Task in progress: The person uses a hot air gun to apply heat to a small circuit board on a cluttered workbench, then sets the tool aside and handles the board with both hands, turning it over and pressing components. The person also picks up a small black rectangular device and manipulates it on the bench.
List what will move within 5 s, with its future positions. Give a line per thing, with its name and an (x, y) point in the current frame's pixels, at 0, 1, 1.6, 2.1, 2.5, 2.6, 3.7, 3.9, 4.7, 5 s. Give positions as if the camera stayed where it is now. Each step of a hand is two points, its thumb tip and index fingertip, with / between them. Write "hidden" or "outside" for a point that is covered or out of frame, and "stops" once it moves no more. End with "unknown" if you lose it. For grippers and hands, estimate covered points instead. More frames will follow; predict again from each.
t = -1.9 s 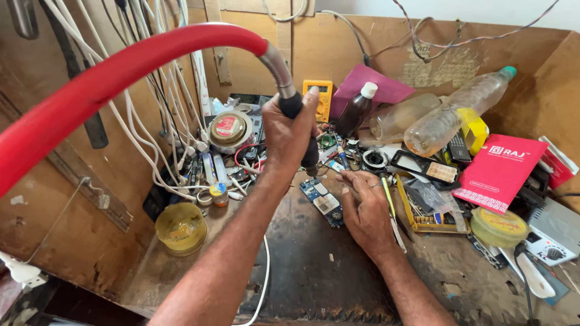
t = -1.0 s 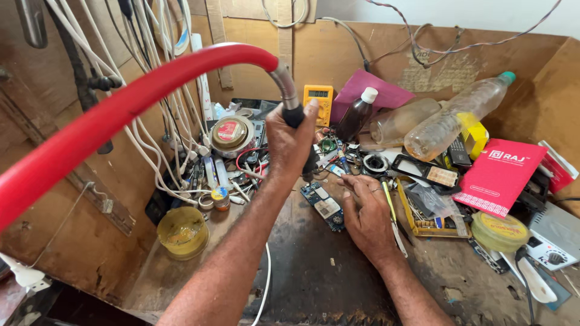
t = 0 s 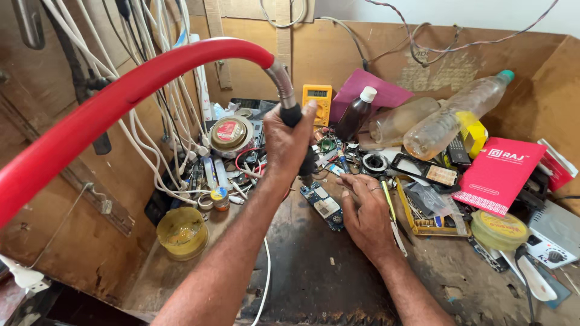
right hand: (349, 192)/(343, 176) (348, 193)/(344, 177) (349, 192)/(344, 178) (348, 193)/(343, 179) (350, 194)/(345, 178) (351, 193)/(344, 177) (349, 192)/(344, 175) (349, 193)/(344, 176) (372, 186)/(367, 181) (371, 187)/(366, 180)

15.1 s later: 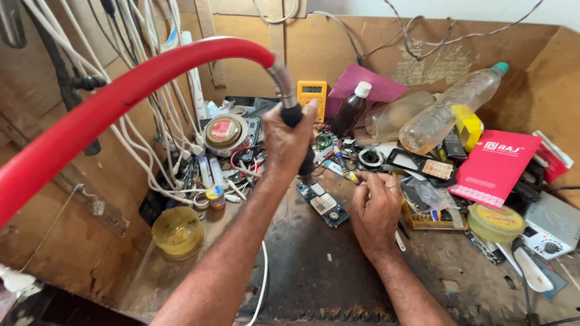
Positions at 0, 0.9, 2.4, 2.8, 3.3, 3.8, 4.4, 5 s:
hot air gun with black handle and red hose: (292, 116) (281, 115) (283, 188) (259, 156) (261, 130) (290, 124) (282, 128) (284, 126)
small blue circuit board: (323, 204) (323, 204) (324, 216) (321, 215) (320, 205) (321, 205) (332, 214) (332, 214)
left hand: (317, 101)/(313, 118) (307, 98)/(302, 121) (308, 162)/(304, 179) (288, 129)/(287, 151) (286, 108)/(282, 135) (311, 106)/(308, 133) stops
right hand: (366, 183)/(359, 177) (365, 184)/(358, 178) (342, 230)/(318, 230) (358, 203)/(359, 196) (317, 216)/(336, 191) (342, 210)/(344, 186) (357, 214)/(351, 192) (376, 215)/(372, 191)

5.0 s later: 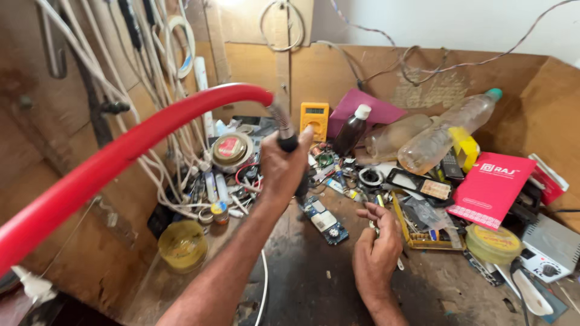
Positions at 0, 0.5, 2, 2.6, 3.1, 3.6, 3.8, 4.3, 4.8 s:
hot air gun with black handle and red hose: (288, 144) (312, 166) (320, 170) (331, 157) (314, 155) (318, 164) (333, 165) (314, 156) (288, 151)
left hand: (315, 130)/(311, 154) (340, 155)/(331, 177) (352, 161)/(337, 187) (358, 148)/(345, 175) (342, 146)/(333, 171) (349, 157)/(341, 180) (362, 155)/(353, 179) (343, 144)/(335, 166) (316, 138)/(308, 163)
right hand: (375, 231)/(371, 207) (380, 224)/(380, 205) (401, 220)/(401, 209) (401, 221)/(401, 208) (402, 221)/(401, 209) (403, 222)/(403, 209) (402, 221)/(401, 209) (346, 230)/(359, 211) (323, 219)/(340, 189)

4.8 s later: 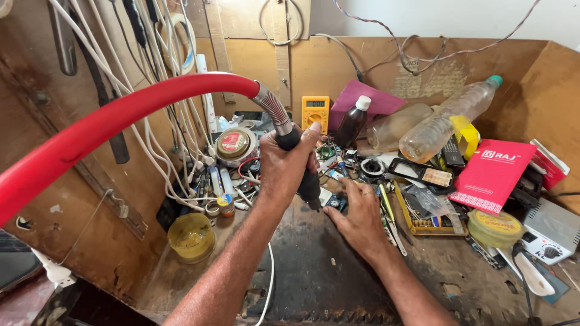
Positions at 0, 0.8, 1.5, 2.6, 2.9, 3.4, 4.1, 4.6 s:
hot air gun with black handle and red hose: (289, 140) (333, 135) (316, 142) (279, 124) (269, 128) (284, 131) stops
left hand: (316, 127)/(309, 152) (358, 124)/(349, 147) (341, 130)/(335, 151) (301, 111)/(298, 133) (292, 114)/(288, 136) (307, 119)/(304, 140) stops
right hand: (325, 208)/(341, 178) (389, 193)/(395, 185) (388, 194)/(393, 187) (354, 202)/(361, 188) (325, 215)/(332, 192) (344, 212)/(355, 190) (350, 210)/(358, 191) (353, 211)/(360, 194)

